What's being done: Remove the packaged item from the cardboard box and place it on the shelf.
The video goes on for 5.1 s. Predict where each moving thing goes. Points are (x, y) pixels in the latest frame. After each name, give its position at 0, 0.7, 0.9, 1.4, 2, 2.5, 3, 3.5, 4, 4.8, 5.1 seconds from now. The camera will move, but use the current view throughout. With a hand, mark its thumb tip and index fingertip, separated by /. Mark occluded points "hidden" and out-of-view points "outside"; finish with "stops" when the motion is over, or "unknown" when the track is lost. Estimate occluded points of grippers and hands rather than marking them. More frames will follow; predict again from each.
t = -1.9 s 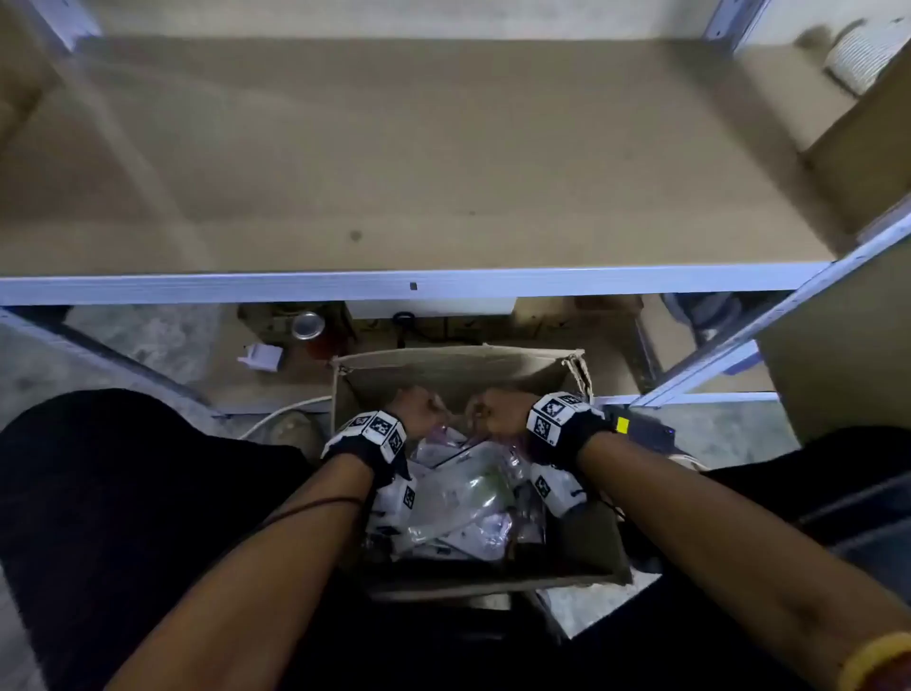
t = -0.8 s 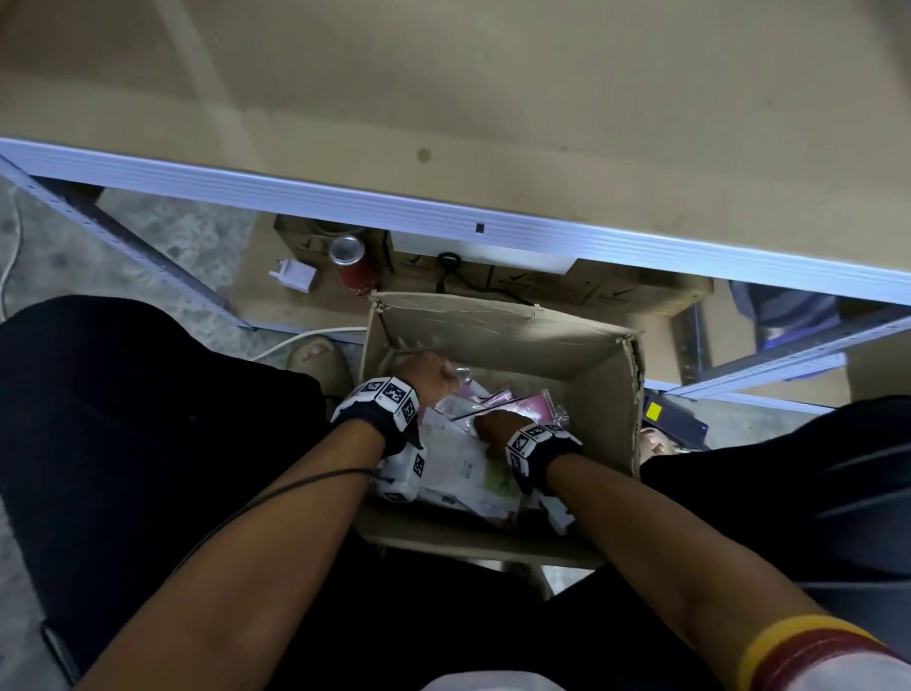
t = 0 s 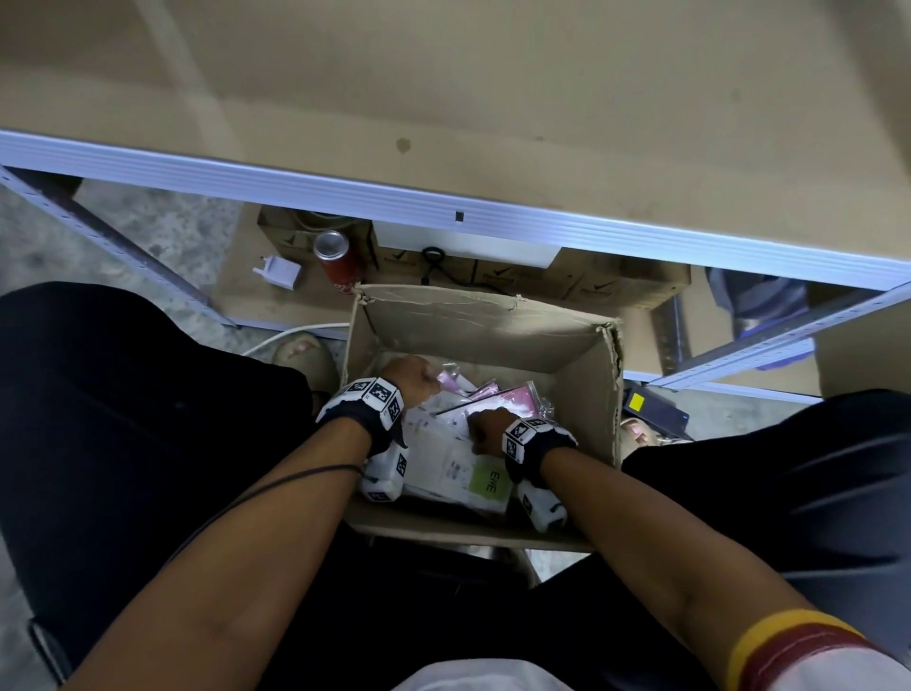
cream packets with green label: (455, 462) (484, 367) (490, 367) (499, 365) (496, 367) (493, 377) (499, 380) (560, 404) (853, 244) (492, 37) outside
pink and white packets: hidden (483, 432) (490, 432) (485, 435) (453, 473) (447, 458) (470, 455) (475, 433) (486, 161) (353, 23) (331, 0)
left hand: (439, 383)/(431, 389) (455, 413)/(450, 407) (459, 418)/(454, 399) (453, 416)/(454, 414) (442, 426)/(446, 436) (424, 417)/(433, 421) (454, 410)/(464, 422) (462, 367)/(469, 372) (367, 102)/(398, 117) unknown
right hand: (476, 447)/(478, 436) (513, 349)/(508, 342) (520, 356)/(514, 349) (533, 354)/(529, 352) (528, 355)/(522, 350) (526, 363)/(519, 360) (532, 347)/(521, 342) (587, 319)/(570, 320) (898, 126)/(893, 105) (536, 58)/(535, 72) (478, 17)/(488, 34)

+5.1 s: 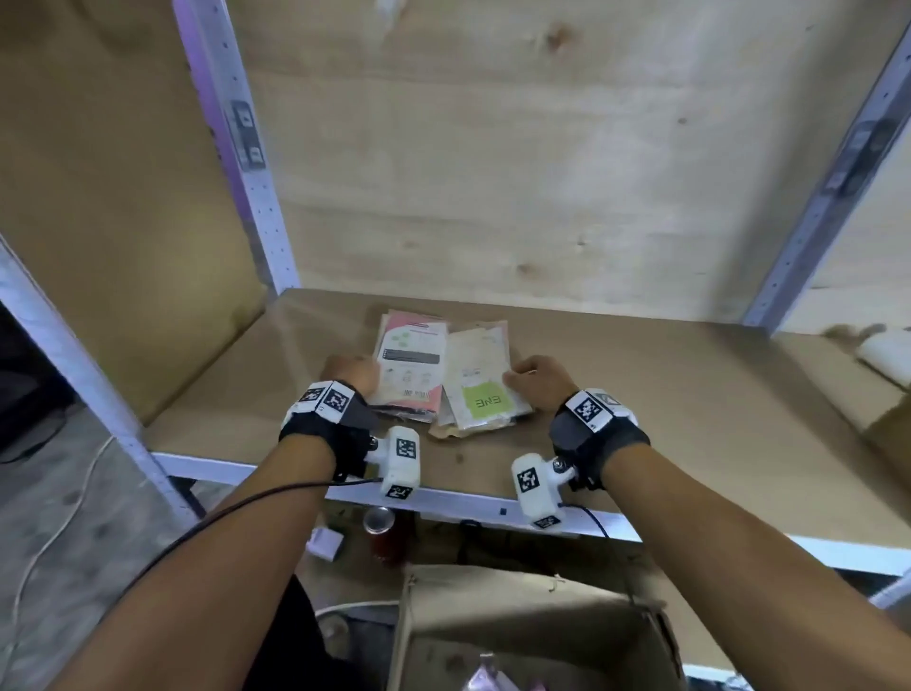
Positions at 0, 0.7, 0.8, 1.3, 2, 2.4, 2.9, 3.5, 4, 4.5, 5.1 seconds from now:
cream packets with green label: (480, 376) (389, 336) (383, 335) (367, 333) (382, 410) stops
pink and white packets: (411, 363) (342, 331) (336, 329) (325, 323) (317, 352) stops
left hand: (373, 364)/(366, 372) (300, 335)/(297, 332) (295, 332)/(294, 331) (307, 328)/(293, 331) (486, 517)/(484, 532) (492, 643)/(502, 675) outside outside outside stops
right hand: (506, 375)/(512, 380) (411, 355)/(413, 346) (402, 353)/(404, 346) (394, 365)/(403, 359) (575, 590)/(563, 594) outside outside outside outside outside outside

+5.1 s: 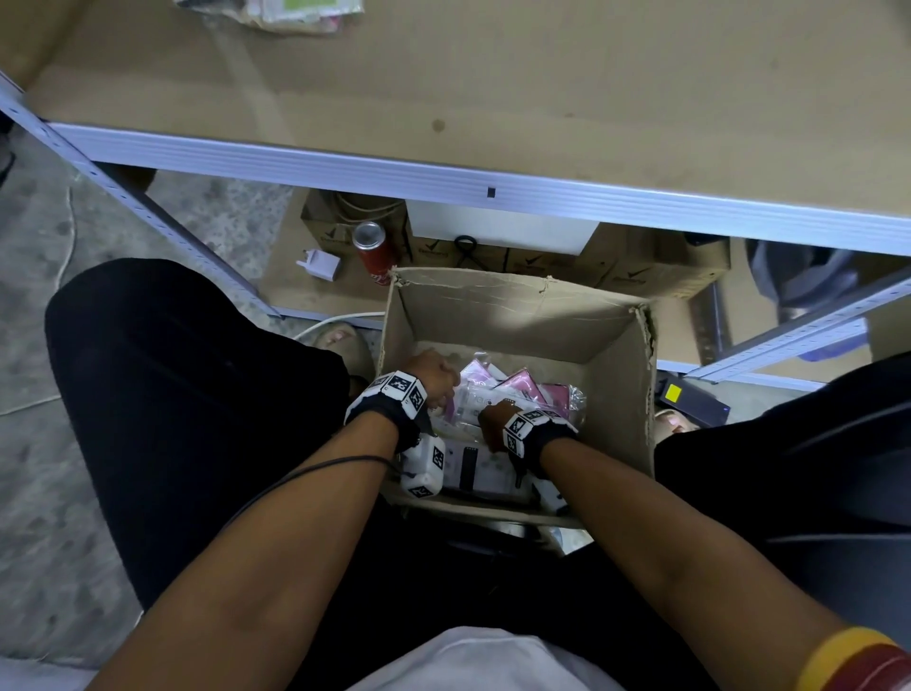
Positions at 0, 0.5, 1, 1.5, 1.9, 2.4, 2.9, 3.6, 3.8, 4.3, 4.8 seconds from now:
teal and white packets: (474, 467) (489, 440) (515, 369) (539, 375) (539, 378) (539, 379) (532, 379) (553, 331) (594, 291) (783, 132) outside
pink and white packets: hidden hidden (508, 463) (509, 466) (503, 470) (472, 461) (479, 466) (502, 406) (516, 377) (500, 139) outside
left hand: (448, 380)/(455, 389) (462, 383)/(461, 393) (481, 423)/(480, 414) (479, 428)/(494, 403) (479, 443)/(485, 427) (442, 425)/(451, 418) (454, 435)/(458, 428) (478, 345)/(483, 359) (488, 294)/(496, 310) (438, 37)/(441, 30) outside
right hand: (499, 448)/(496, 431) (512, 406)/(506, 394) (553, 356)/(549, 349) (580, 364)/(574, 362) (580, 366)/(574, 368) (582, 370)/(572, 369) (572, 375)/(567, 367) (610, 304)/(591, 308) (654, 251)/(641, 261) (881, 59)/(875, 52) outside

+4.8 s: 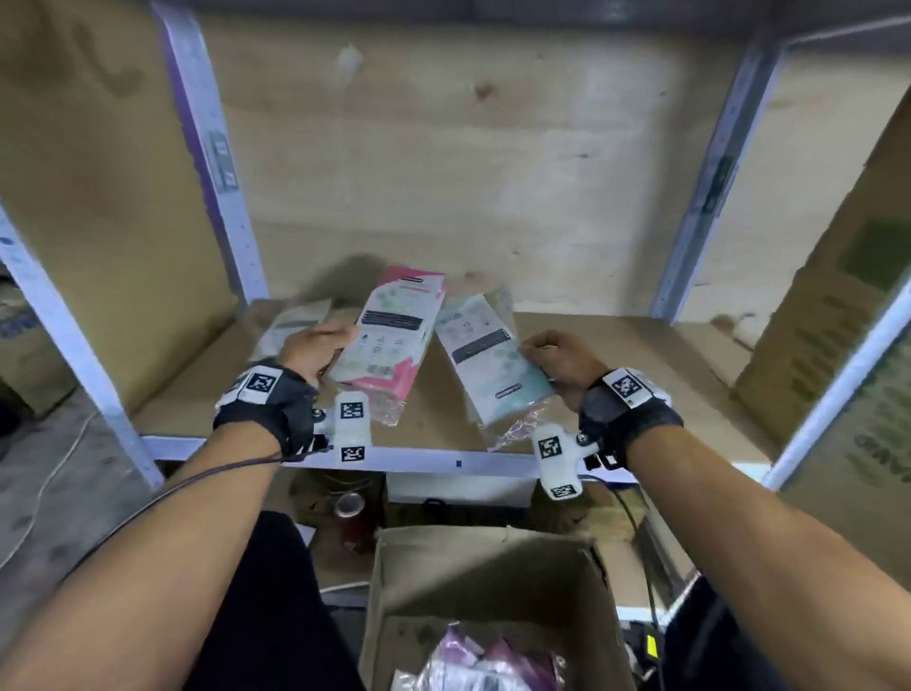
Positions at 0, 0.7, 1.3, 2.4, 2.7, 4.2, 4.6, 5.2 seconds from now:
teal and white packets: (488, 356) (356, 319) (344, 331) (344, 331) (344, 331) hidden hidden hidden
pink and white packets: (390, 335) (286, 319) (288, 319) (289, 338) (289, 338) hidden hidden hidden
purple and white packet: (484, 678) (484, 678) (484, 678) (484, 678) (484, 678) outside outside outside
left hand: (354, 337)/(360, 336) (258, 319)/(256, 321) (271, 325)/(261, 332) (459, 547)/(466, 572) (456, 613)/(463, 633) (434, 627)/(435, 635) (434, 632)/(435, 640) (443, 638)/(442, 651)
right hand: (519, 351)/(526, 351) (379, 320)/(380, 324) (373, 339)/(372, 340) (527, 574)/(533, 585) (520, 607)/(516, 618) (484, 672)/(470, 666) unknown

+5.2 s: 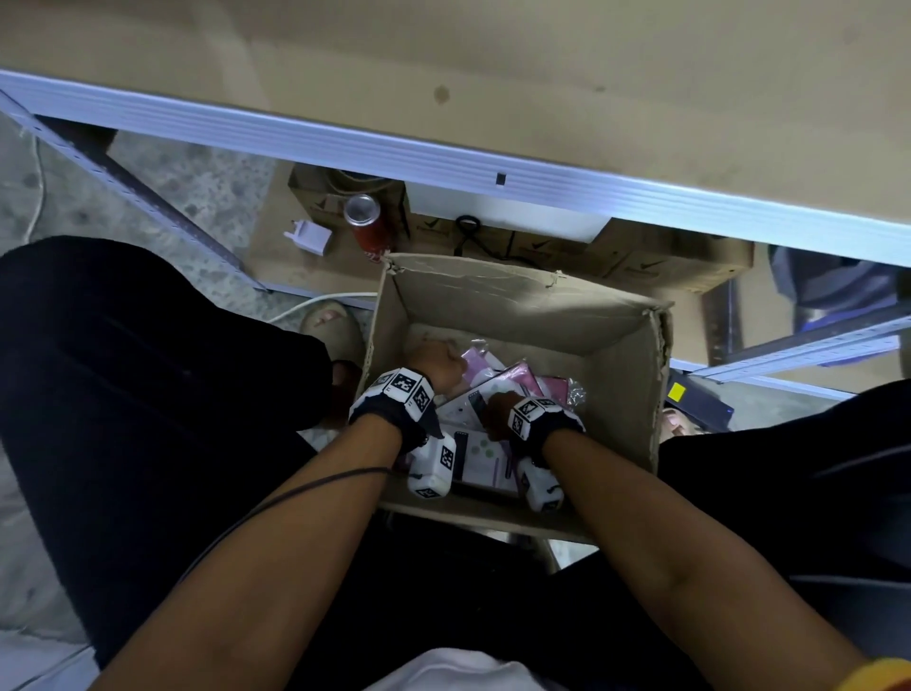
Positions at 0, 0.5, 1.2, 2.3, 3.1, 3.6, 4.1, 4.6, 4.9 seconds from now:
purple and white packet: (480, 406) (517, 382) (540, 377) (538, 381) (535, 385) (513, 379) (585, 416) outside outside
pink and white packets: (477, 463) (477, 463) (490, 461) (472, 456) (476, 458) (502, 457) (509, 452) (526, 230) outside
left hand: (460, 362)/(459, 370) (476, 382)/(455, 384) (472, 400)/(466, 380) (460, 419)/(465, 412) (466, 415)/(475, 416) (487, 409)/(487, 417) (496, 355)/(506, 369) outside outside
right hand: (498, 437)/(490, 414) (556, 382)/(558, 383) (579, 391)/(578, 390) (571, 390)/(572, 391) (571, 394)/(569, 391) (569, 361)/(560, 345) (631, 348)/(619, 345) outside outside

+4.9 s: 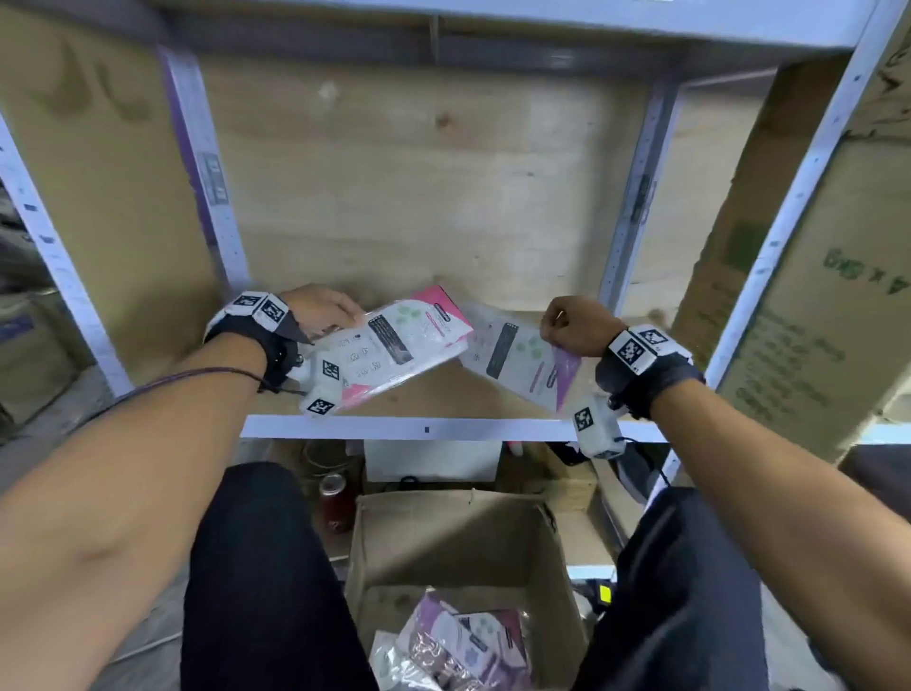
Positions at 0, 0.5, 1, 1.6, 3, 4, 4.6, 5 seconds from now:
purple and white packet: (512, 355) (416, 316) (340, 292) (320, 299) (334, 330) hidden hidden hidden
pink and white packets: (390, 343) (336, 315) (279, 295) (276, 306) (283, 326) hidden hidden hidden
clear packet with lilac header: (448, 638) (448, 638) (448, 638) (448, 638) (448, 638) (443, 613) (428, 660) (426, 684)
left hand: (352, 328)/(361, 328) (308, 318)/(302, 321) (255, 314)/(249, 315) (267, 312)/(249, 319) (439, 525)/(445, 541) (416, 587)/(414, 606) (399, 558)/(405, 575) (398, 562)/(403, 582)
right hand: (548, 331)/(547, 334) (447, 320)/(450, 319) (369, 302)/(371, 301) (340, 321)/(349, 324) (497, 532)/(497, 537) (466, 653)/(449, 594) (455, 648)/(444, 630) (447, 667)/(438, 651)

